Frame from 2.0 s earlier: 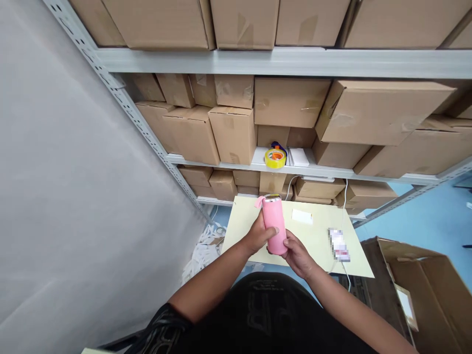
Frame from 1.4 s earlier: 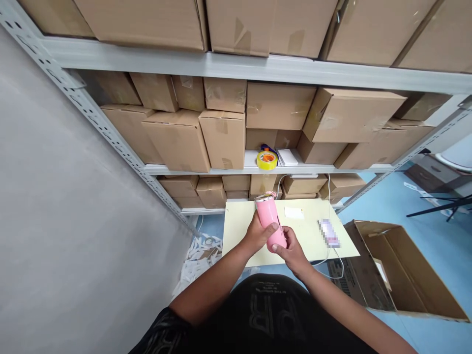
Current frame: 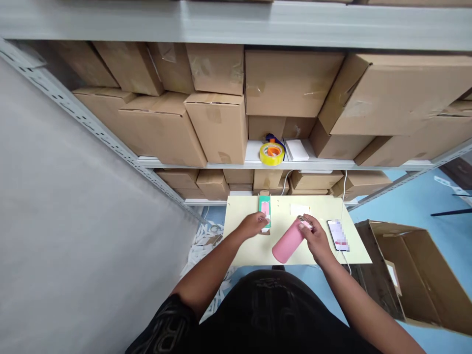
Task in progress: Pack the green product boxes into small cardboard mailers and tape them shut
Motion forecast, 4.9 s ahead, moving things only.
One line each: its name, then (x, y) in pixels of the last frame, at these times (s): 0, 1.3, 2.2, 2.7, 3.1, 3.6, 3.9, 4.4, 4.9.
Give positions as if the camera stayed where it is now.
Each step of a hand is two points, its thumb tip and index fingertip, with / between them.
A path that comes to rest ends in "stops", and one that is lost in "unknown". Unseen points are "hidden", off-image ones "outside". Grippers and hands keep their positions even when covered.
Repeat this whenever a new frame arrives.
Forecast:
pink bottle: (291, 240) (297, 207) (273, 215) (275, 214) hidden hidden hidden hidden hidden
green and white product box: (264, 212) (272, 202) (271, 213) (273, 212) stops
left hand: (268, 222)/(268, 221) (265, 204)/(264, 208) (265, 219)/(265, 222) (271, 223)/(271, 213) (266, 207)/(264, 197) (270, 222)/(272, 216) (269, 222)/(272, 217) (271, 223)/(273, 217) (272, 224)/(273, 218)
right hand: (300, 224)/(302, 216) (311, 191)/(309, 190) (269, 221)/(273, 209) (279, 223)/(278, 211) (278, 224)/(275, 216) (279, 223)/(280, 219) (280, 221)/(280, 222) (280, 221)/(282, 223) (279, 218)/(284, 224)

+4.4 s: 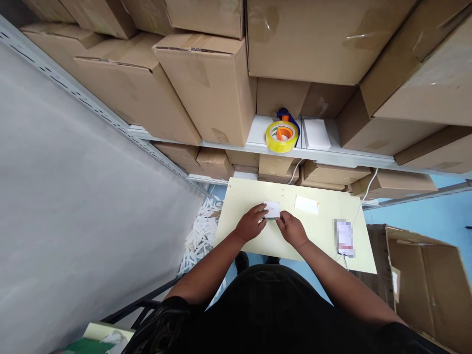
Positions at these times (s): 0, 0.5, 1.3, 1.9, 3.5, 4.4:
green and white product box: (271, 211) (272, 211) (258, 200) (243, 187) stops
blue and orange tape dispenser with yellow roll: (282, 133) (282, 133) (282, 133) (282, 133) (279, 136) (296, 235)
left hand: (266, 219)/(269, 212) (267, 221)/(269, 214) (253, 210)/(251, 197) (238, 196)/(234, 183) (226, 252)/(228, 251) (228, 260)/(231, 257)
right hand: (277, 218)/(279, 220) (277, 215)/(281, 221) (258, 212)/(258, 201) (243, 200)/(246, 189) (281, 134)/(288, 135) (302, 239)/(303, 236)

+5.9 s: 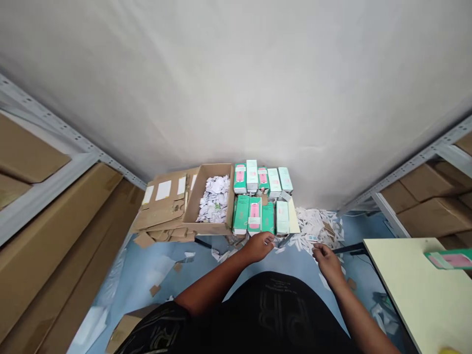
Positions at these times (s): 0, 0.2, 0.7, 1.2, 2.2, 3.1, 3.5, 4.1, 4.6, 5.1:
small cardboard mailer with white labels: (162, 202) (162, 202) (162, 202) (165, 200) (146, 185) (336, 234) (435, 317) outside outside outside
left hand: (273, 245)/(275, 240) (256, 236)/(258, 232) (207, 209)/(209, 208) (147, 209)/(142, 212) (105, 194)/(118, 191) (277, 245)/(282, 241) (353, 273)/(387, 283) (431, 226)/(437, 217) (469, 224)/(465, 227) (465, 228)/(459, 236)
right hand: (314, 247)/(312, 246) (290, 236)/(290, 236) (256, 213)/(256, 213) (225, 210)/(230, 211) (186, 201)/(195, 196) (359, 261)/(357, 253) outside outside outside outside

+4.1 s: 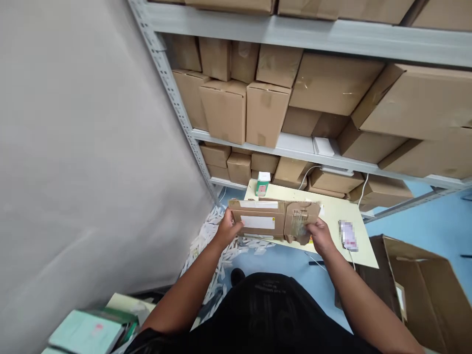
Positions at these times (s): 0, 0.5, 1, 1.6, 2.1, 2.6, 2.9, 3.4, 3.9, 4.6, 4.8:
blue and orange tape dispenser with yellow roll: (310, 228) (310, 228) (310, 228) (310, 228) (310, 228) (310, 228) (308, 229) (312, 225) (288, 209) (279, 211) (278, 211)
small cardboard mailer with white labels: (274, 220) (279, 195) (282, 196) (278, 202) (281, 205) (284, 206) (286, 206) (287, 203) (280, 204) (269, 205) (269, 205)
left hand: (242, 221)/(239, 205) (248, 199)/(250, 194) (251, 196)/(255, 196) (260, 208)/(254, 193) (260, 195)/(261, 196) (263, 207)/(267, 201) (272, 213)/(276, 213) (271, 205)/(274, 206) unknown
right hand: (305, 226)/(304, 221) (311, 194)/(300, 190) (298, 193)/(290, 195) (300, 211)/(295, 206) (291, 216)/(298, 209) (296, 218)/(302, 206) (312, 225)/(317, 220) (317, 221)/(316, 215) (297, 208)/(292, 193) (285, 214)/(282, 202) (284, 213)/(281, 202)

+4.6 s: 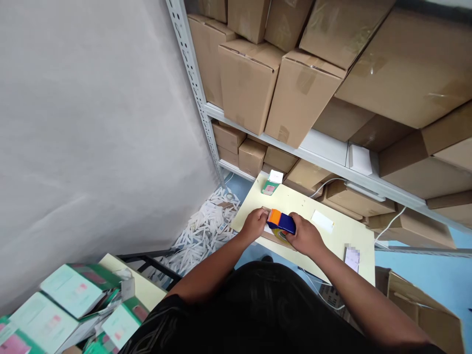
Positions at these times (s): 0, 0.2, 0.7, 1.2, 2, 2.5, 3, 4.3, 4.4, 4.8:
small cardboard mailer with white labels: (271, 232) (271, 232) (271, 232) (271, 232) (271, 232) (275, 230) (279, 226) (285, 217) stops
left hand: (265, 213)/(267, 220) (263, 212)/(263, 220) (254, 209)/(254, 217) (261, 201)/(260, 209) (255, 208)/(254, 214) (258, 222)/(257, 227) (262, 222)/(260, 216) (272, 237)/(278, 209) (272, 237)/(277, 209) (276, 241)/(281, 211)

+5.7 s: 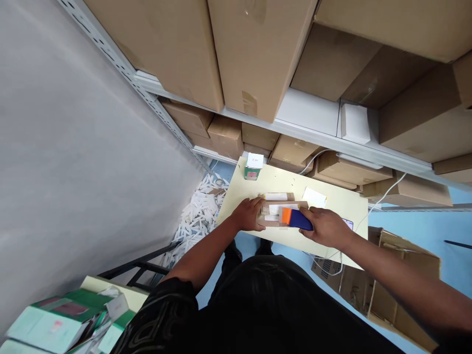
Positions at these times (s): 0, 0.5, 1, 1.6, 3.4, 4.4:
blue and orange tape dispenser with yellow roll: (296, 218) (336, 224) (329, 222) (313, 215) (310, 231) (310, 231)
small cardboard mailer with white labels: (279, 210) (276, 209) (281, 209) (280, 205) (273, 215) (271, 228)
left hand: (263, 229)/(266, 201) (257, 226)/(262, 198) (264, 227)/(270, 197) (265, 221)/(269, 193) (253, 226)/(251, 215) (255, 228)/(253, 210)
right hand: (303, 229)/(299, 211) (342, 233)/(338, 215) (336, 230)/(334, 215) (321, 222)/(317, 209) (294, 227)/(289, 225) (287, 239)/(289, 228)

